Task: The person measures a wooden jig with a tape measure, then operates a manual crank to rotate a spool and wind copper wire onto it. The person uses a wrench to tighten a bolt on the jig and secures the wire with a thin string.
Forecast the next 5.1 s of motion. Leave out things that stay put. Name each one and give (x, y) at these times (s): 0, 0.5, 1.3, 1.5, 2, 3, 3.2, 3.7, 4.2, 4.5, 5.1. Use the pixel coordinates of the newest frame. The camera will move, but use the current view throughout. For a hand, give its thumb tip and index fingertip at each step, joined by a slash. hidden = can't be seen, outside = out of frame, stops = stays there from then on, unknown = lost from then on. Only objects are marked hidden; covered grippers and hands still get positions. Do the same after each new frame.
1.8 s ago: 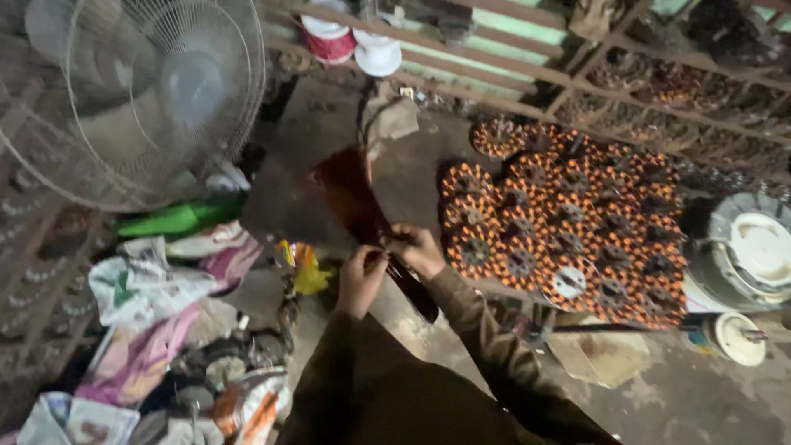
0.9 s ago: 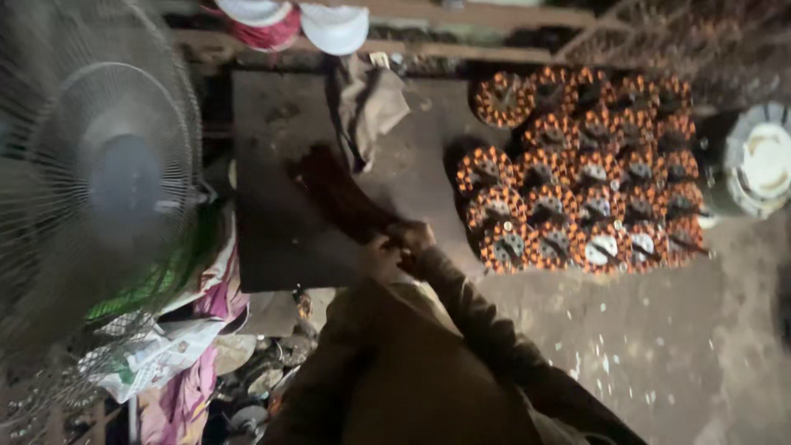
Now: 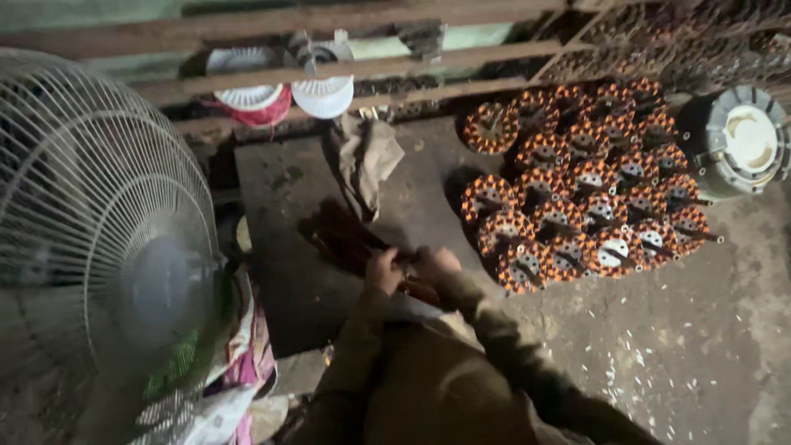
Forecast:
copper wire coil bundle: (377, 257) (386, 284) (388, 302) (393, 316) (390, 309) hidden hidden hidden hidden hidden hidden
left hand: (410, 258)/(408, 248) (419, 265)/(417, 261) (419, 280)/(410, 284) (427, 313)/(423, 293) outside outside outside outside outside unknown
right hand: (406, 264)/(419, 254) (413, 255)/(412, 264) (422, 297)/(431, 288) (466, 305)/(471, 304) (553, 372)/(553, 374) outside outside outside outside unknown

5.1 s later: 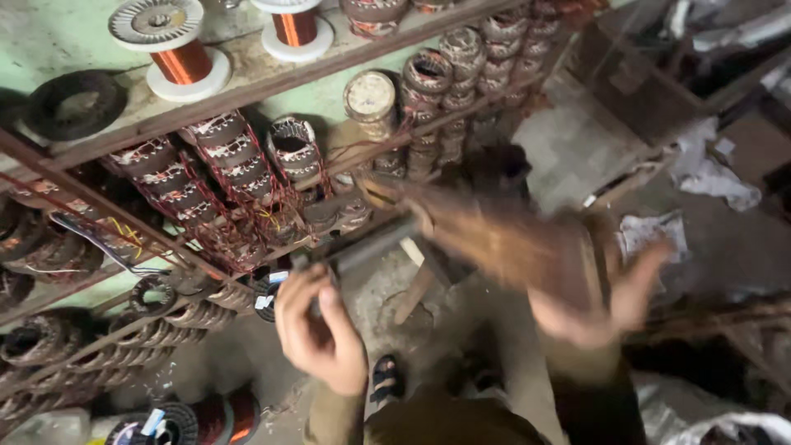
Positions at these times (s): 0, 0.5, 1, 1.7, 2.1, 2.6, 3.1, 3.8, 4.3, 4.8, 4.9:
slotted wooden jig arm: (476, 231) (394, 215) (411, 228) (418, 214) (426, 203) (429, 192) (432, 200) (430, 210) (425, 212) stops
metal peg bolt with washer: (368, 247) (361, 261) (385, 269) (417, 351) (424, 358) (435, 364) (437, 370) (439, 374) stops
left hand: (322, 285)/(318, 279) (306, 311)/(283, 298) (324, 314)/(315, 300) (378, 393)/(362, 382) (393, 394)/(376, 391) (406, 407)/(385, 394) (406, 413)/(387, 399) (411, 420)/(390, 406) stops
right hand: (619, 245)/(548, 222) (502, 369)/(489, 336) (482, 265)/(478, 246) (504, 321)/(492, 301) (516, 326)/(506, 303) (526, 327)/(517, 300) (517, 325)/(496, 305) (517, 332)/(494, 302) (516, 333)/(493, 300) (521, 336)/(499, 298) (523, 339)/(499, 299)

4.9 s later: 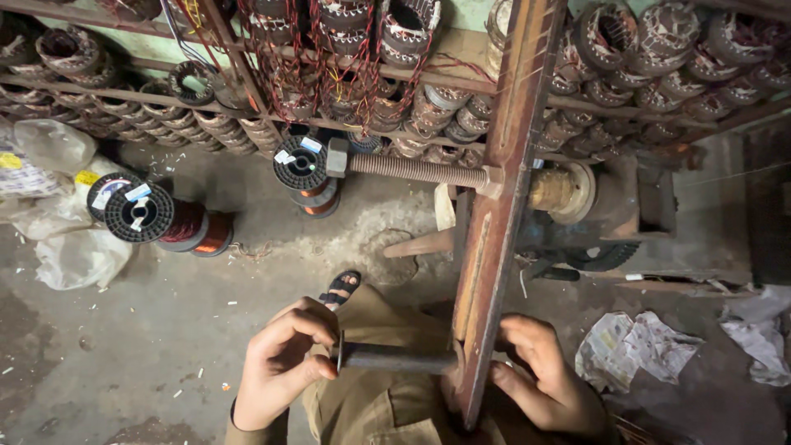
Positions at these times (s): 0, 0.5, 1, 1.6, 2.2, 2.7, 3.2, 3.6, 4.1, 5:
slotted wooden jig arm: (504, 182) (505, 184) (503, 188) (497, 185) (504, 187) (509, 190) (506, 178) (504, 176) (503, 184) (523, 172)
yellow and orange tape measure: hidden hidden hidden hidden outside outside (243, 214) (235, 237) (379, 172) (350, 215)
left hand: (338, 374)/(328, 345) (334, 373)/(328, 347) (334, 379)/(325, 351) (315, 369)/(317, 343) (201, 4)/outside (257, 93)/(252, 82) (334, 271)/(347, 258) (179, 258)/(183, 236) (373, 363)/(373, 354) (425, 330)/(438, 341)
right hand: (499, 376)/(505, 323) (494, 381)/(503, 320) (493, 381)/(498, 321) (488, 366)/(498, 304) (495, 396)/(503, 294) (467, 348)/(485, 294) (397, 312)/(391, 309) (422, 309)/(425, 307) (511, 328)/(508, 282) (434, 328)/(460, 288)

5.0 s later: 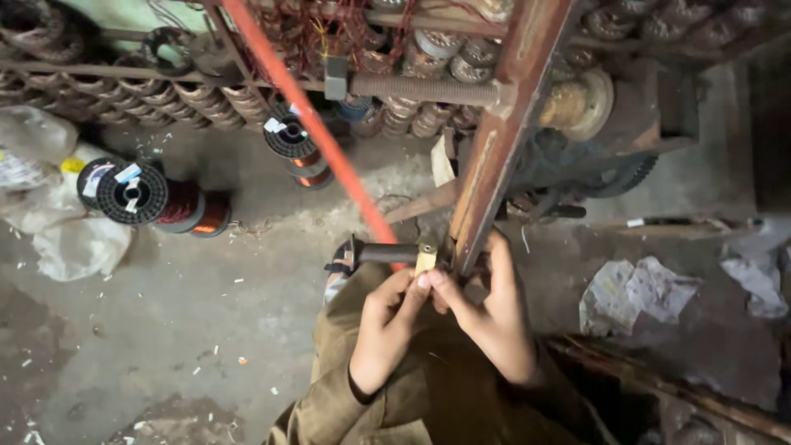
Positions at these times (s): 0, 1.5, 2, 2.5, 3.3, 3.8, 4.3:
slotted wooden jig arm: (517, 99) (489, 110) (511, 98) (504, 105) (510, 98) (514, 105) (511, 109)
metal peg bolt with washer: (395, 253) (395, 253) (395, 253) (395, 253) (384, 266) (390, 276) (391, 283)
yellow and orange tape measure: (340, 167) (421, 96) (435, 124) (425, 147) (433, 159) stops
left hand: (429, 276)/(443, 286) (347, 316)/(357, 288) (404, 319)/(395, 290) (396, 293)/(395, 288) (402, 305)/(403, 297) (399, 313)/(397, 281) (373, 284)/(369, 276)
right hand: (437, 273)/(460, 231) (419, 266)/(448, 242) (427, 263)/(457, 247) (430, 272)/(464, 237) (431, 270)/(466, 248) (436, 279)/(469, 258) (439, 293)/(479, 260)

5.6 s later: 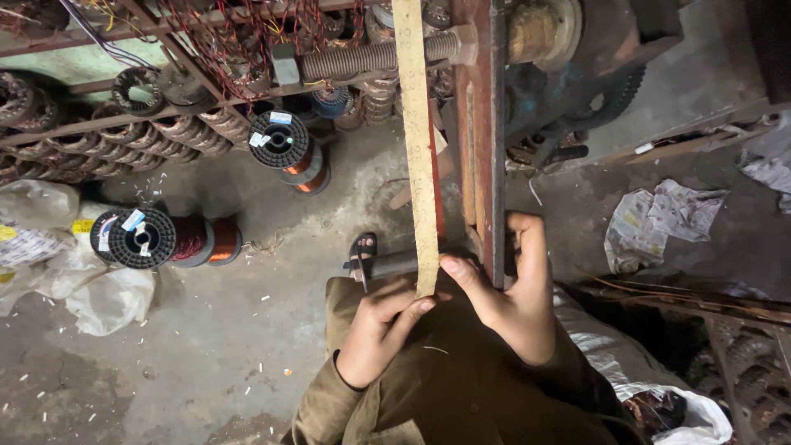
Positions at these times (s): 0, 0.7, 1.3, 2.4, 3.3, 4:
slotted wooden jig arm: (480, 49) (477, 57) (474, 60) (468, 61) (465, 67) (475, 67)
metal peg bolt with washer: (400, 265) (399, 269) (400, 274) stops
yellow and orange tape measure: (418, 148) (413, 140) (411, 135) (405, 143) (403, 139) (413, 136)
left hand: (430, 305)/(442, 295) (391, 288)/(377, 253) (388, 286)/(374, 266) (426, 303)/(437, 300) (380, 269)/(371, 279) (424, 304)/(432, 298)
right hand: (451, 259)/(486, 227) (446, 267)/(496, 238) (442, 274)/(493, 246) (442, 270)/(489, 247) stops

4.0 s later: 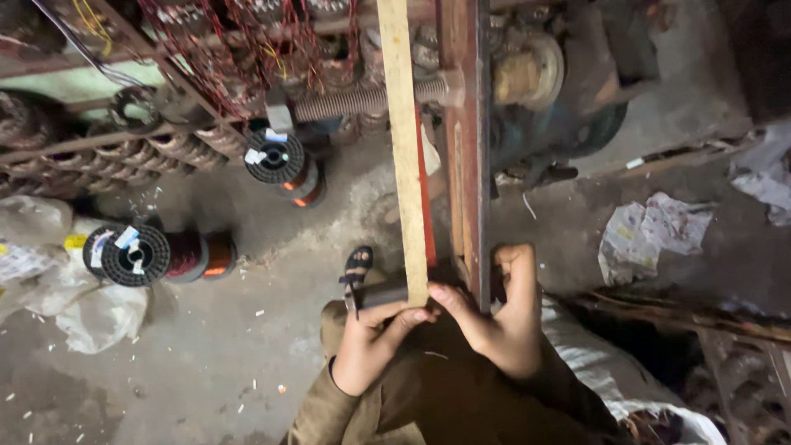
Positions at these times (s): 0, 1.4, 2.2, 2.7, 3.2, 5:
slotted wooden jig arm: (466, 89) (449, 123) (441, 125) (426, 132) (432, 131) (436, 150)
metal peg bolt with washer: (394, 293) (394, 316) (390, 314) (380, 321) (378, 321) hidden
yellow and orange tape measure: (407, 155) (379, 120) stops
left hand: (420, 317)/(427, 310) (340, 336)/(337, 320) (338, 347)/(337, 307) (316, 336)/(324, 336) (320, 350)/(322, 331) outside
right hand: (438, 287)/(480, 265) (491, 293)/(489, 276) (484, 289)/(484, 262) (474, 295)/(481, 264) (474, 291)/(471, 271) (486, 299)/(484, 281)

